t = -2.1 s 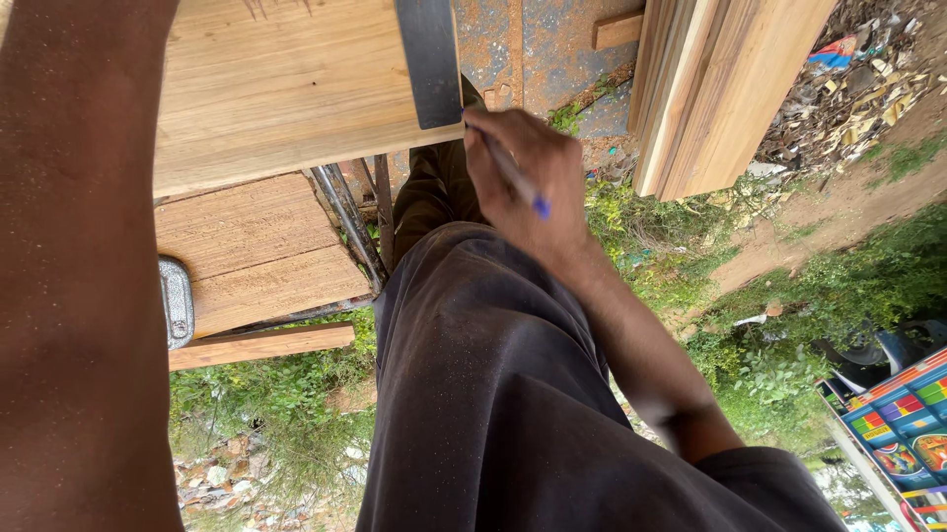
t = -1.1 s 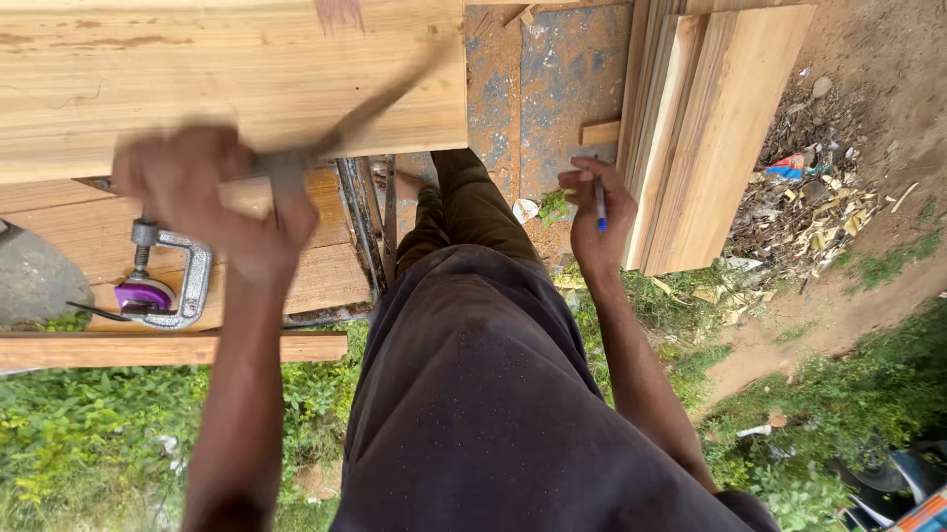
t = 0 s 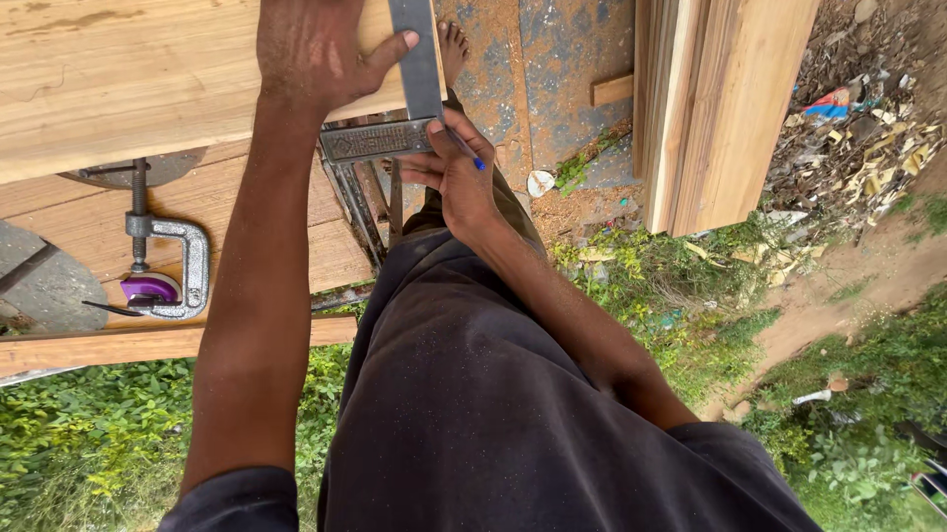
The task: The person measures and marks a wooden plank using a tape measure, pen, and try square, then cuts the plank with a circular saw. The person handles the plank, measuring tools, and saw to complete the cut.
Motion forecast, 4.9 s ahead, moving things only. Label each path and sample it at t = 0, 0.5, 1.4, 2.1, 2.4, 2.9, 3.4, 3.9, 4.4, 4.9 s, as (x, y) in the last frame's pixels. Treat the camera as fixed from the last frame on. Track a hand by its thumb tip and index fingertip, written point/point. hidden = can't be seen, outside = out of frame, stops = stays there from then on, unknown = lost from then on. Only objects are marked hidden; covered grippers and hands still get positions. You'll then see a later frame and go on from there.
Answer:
metal try square: (420, 81) (426, 78) (426, 91) (426, 95) (424, 94) (425, 94) stops
blue ballpoint pen: (465, 148) (477, 142) (476, 143) (477, 143) (475, 141) (476, 142) (476, 144) (476, 145) (472, 114) (474, 118)
right hand: (436, 124)/(422, 116) (450, 109)/(429, 113) (447, 110)/(427, 110) (446, 110)/(426, 111) (445, 110)/(426, 114) (446, 111)/(426, 114) (446, 112)/(427, 116) (453, 112)/(430, 120) (467, 109)/(472, 79) (463, 117)/(461, 89)

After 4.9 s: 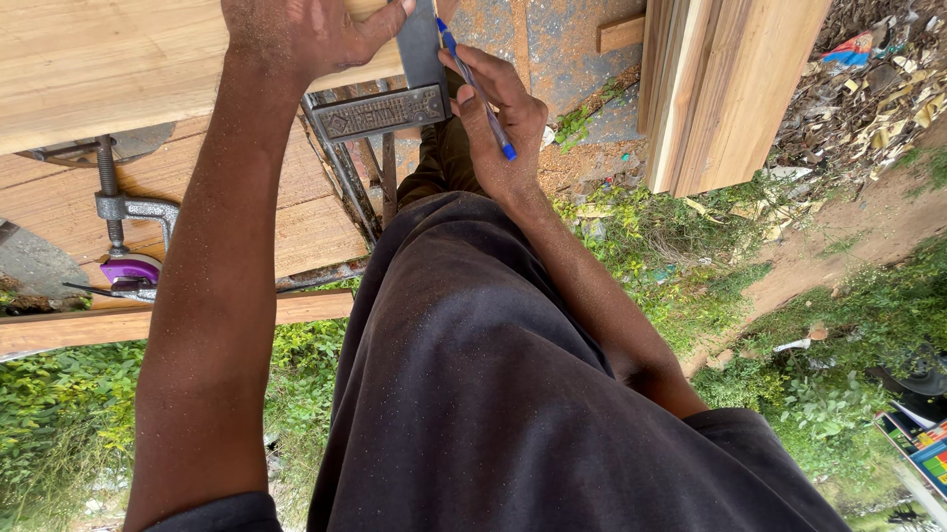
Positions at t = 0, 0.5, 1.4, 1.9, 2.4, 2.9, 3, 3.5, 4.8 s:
metal try square: (422, 59) (422, 62) (400, 102) (255, 176) (221, 161) stops
blue ballpoint pen: (475, 89) (495, 72) (458, 167) (396, 215) (489, 169) (539, 101) (522, 59) outside outside
purple tape measure: (130, 269) (130, 269) (130, 269) (130, 269) (127, 242) (97, 258) (121, 264) (125, 302) (360, 281)
wide pale wooden plank: (170, 59) (170, 59) (170, 59) (170, 59) (170, 59) (170, 59) (170, 59) outside outside
plywood sheet with round cutouts: (163, 177) (163, 177) (163, 177) (163, 177) (163, 177) (163, 177) (163, 177) (163, 177) (133, 214)
left hand: (393, 21)/(334, 15) (397, 21)/(336, 13) (380, 87)/(327, 27) (284, 254)/(262, 223) (139, 238)/(96, 255) (116, 263)/(95, 261) (145, 271)/(122, 273) (119, 286)/(103, 301) (318, 281)/(320, 271)
right hand: (463, 89)/(460, 54) (472, 62)/(468, 68) (418, 147)/(403, 147) (370, 229)/(359, 208) (459, 177)/(452, 158) (500, 104)/(498, 74) (479, 63)/(485, 29) outside outside

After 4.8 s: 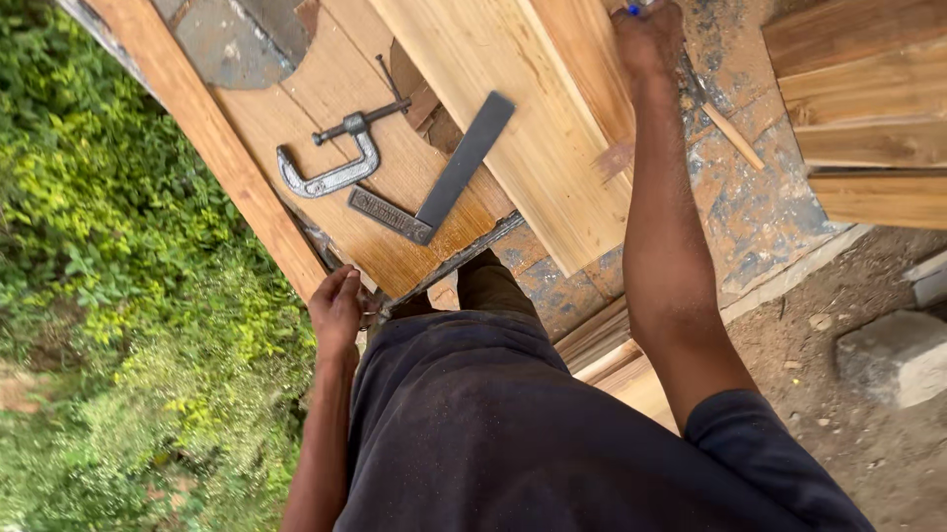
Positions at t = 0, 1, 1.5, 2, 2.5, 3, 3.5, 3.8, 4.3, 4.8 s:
metal try square: (450, 183) (450, 183) (450, 183) (450, 183) (450, 183) (450, 183) (450, 183) (450, 183) (466, 203) (462, 188)
blue ballpoint pen: (635, 9) (664, 26) (663, 41) (749, 134) (509, 281) (508, 259) (482, 271) (491, 273) (542, 362) (615, 258)
purple tape measure: (364, 303) (396, 294) (394, 294) (371, 293) (366, 290) (368, 290) (359, 303) (353, 310) (427, 275) (467, 270)
wide pale wooden plank: (511, 81) (523, 66) (500, 46) (532, 125) (532, 125) (532, 125) (532, 125) (532, 125) (532, 125) (547, 79)
plywood sheet with round cutouts: (326, 103) (350, 101) (344, 98) (349, 88) (345, 100) (345, 96) (337, 107) (344, 106) (334, 113) (334, 113)
left hand: (354, 273)/(348, 266) (393, 253)/(390, 263) (393, 251)/(393, 267) (375, 248)/(380, 265) (369, 250)/(376, 262) (370, 252)/(370, 265) (362, 265)/(364, 275) (359, 274)/(366, 282) (453, 265)/(467, 245) (513, 152)/(516, 58)
right hand: (627, 14)/(648, 24) (631, 22)/(658, 38) (631, 27)/(658, 46) (754, 92)/(738, 98) (494, 265)/(501, 261) (479, 246)/(483, 260) (469, 261)/(471, 265) (472, 268)/(470, 266) (523, 345)/(521, 344) (613, 227)/(604, 232)

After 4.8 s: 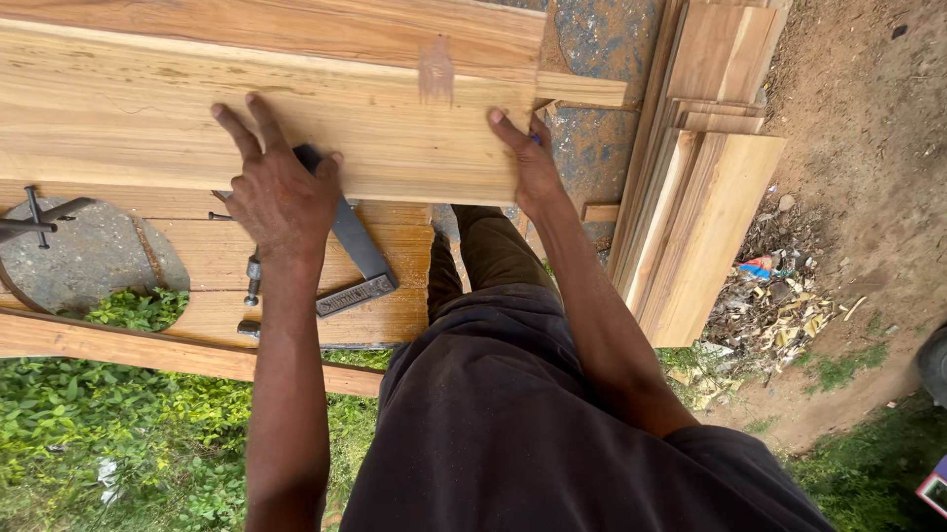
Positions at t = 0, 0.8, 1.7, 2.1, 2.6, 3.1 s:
blue ballpoint pen: (536, 133) (550, 205) (640, 63) (694, 71) (592, 84) (566, 80)
purple tape measure: (403, 290) (440, 234) (381, 16) (389, 14) (359, 5) (358, 9)
wide pale wooden plank: (274, 89) (298, 103) stops
left hand: (339, 161)/(240, 97) (484, 243)/(455, 173) (408, 13)/(419, 0) (406, 9)/outside (401, 14)/outside (399, 16)/(418, 2)
right hand: (494, 120)/(513, 113) (504, 193)/(509, 187) (601, 44)/(611, 55) (715, 52)/(686, 27) (570, 67)/(563, 58) (538, 57)/(538, 46)

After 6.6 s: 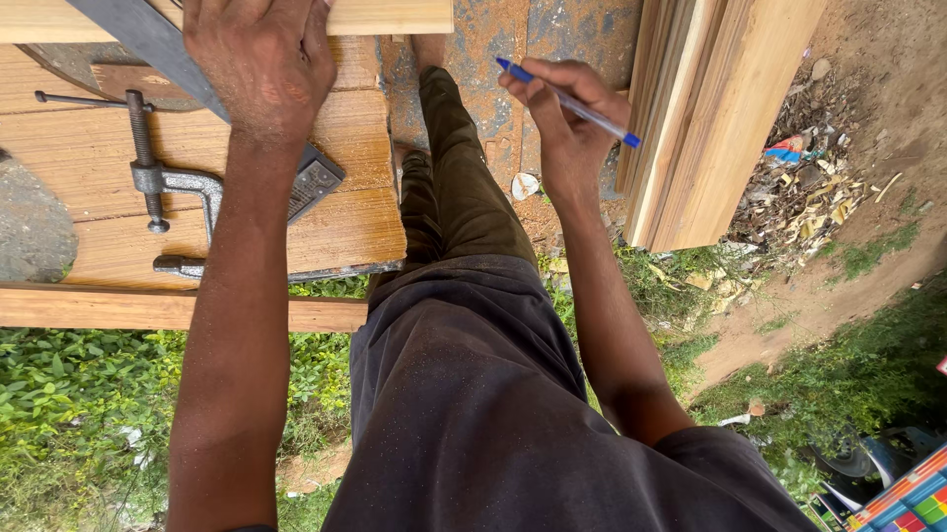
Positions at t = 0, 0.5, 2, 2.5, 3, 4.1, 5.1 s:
blue ballpoint pen: (568, 102) (522, 45) (530, 95) (889, 58) hidden hidden hidden
right hand: (536, 74)/(527, 66) (486, 20)/(473, 8) (493, 67)/(485, 47) (792, 134)/outside outside (659, 165)/(656, 168) outside

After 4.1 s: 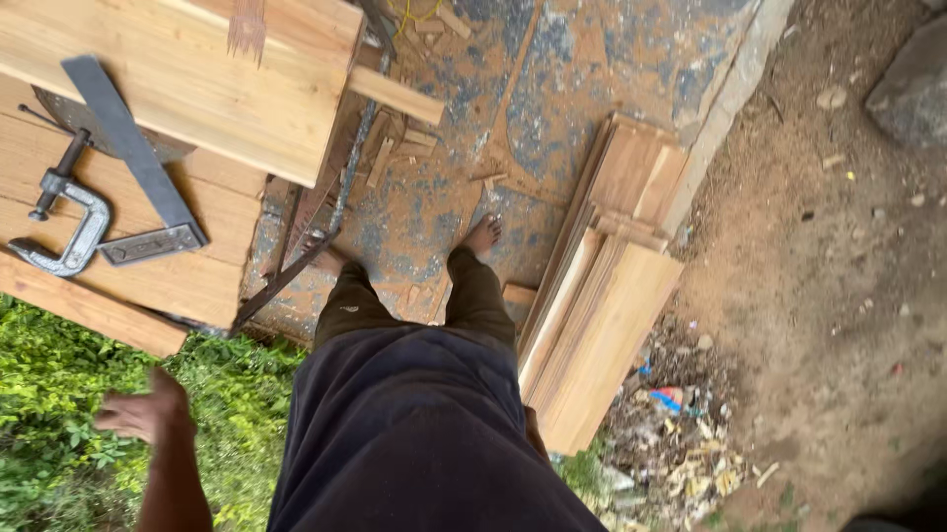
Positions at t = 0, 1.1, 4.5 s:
left hand: (160, 364)/(110, 392) (254, 287)/(254, 289) outside
right hand: (500, 345)/(500, 347) (563, 225)/(560, 223) outside

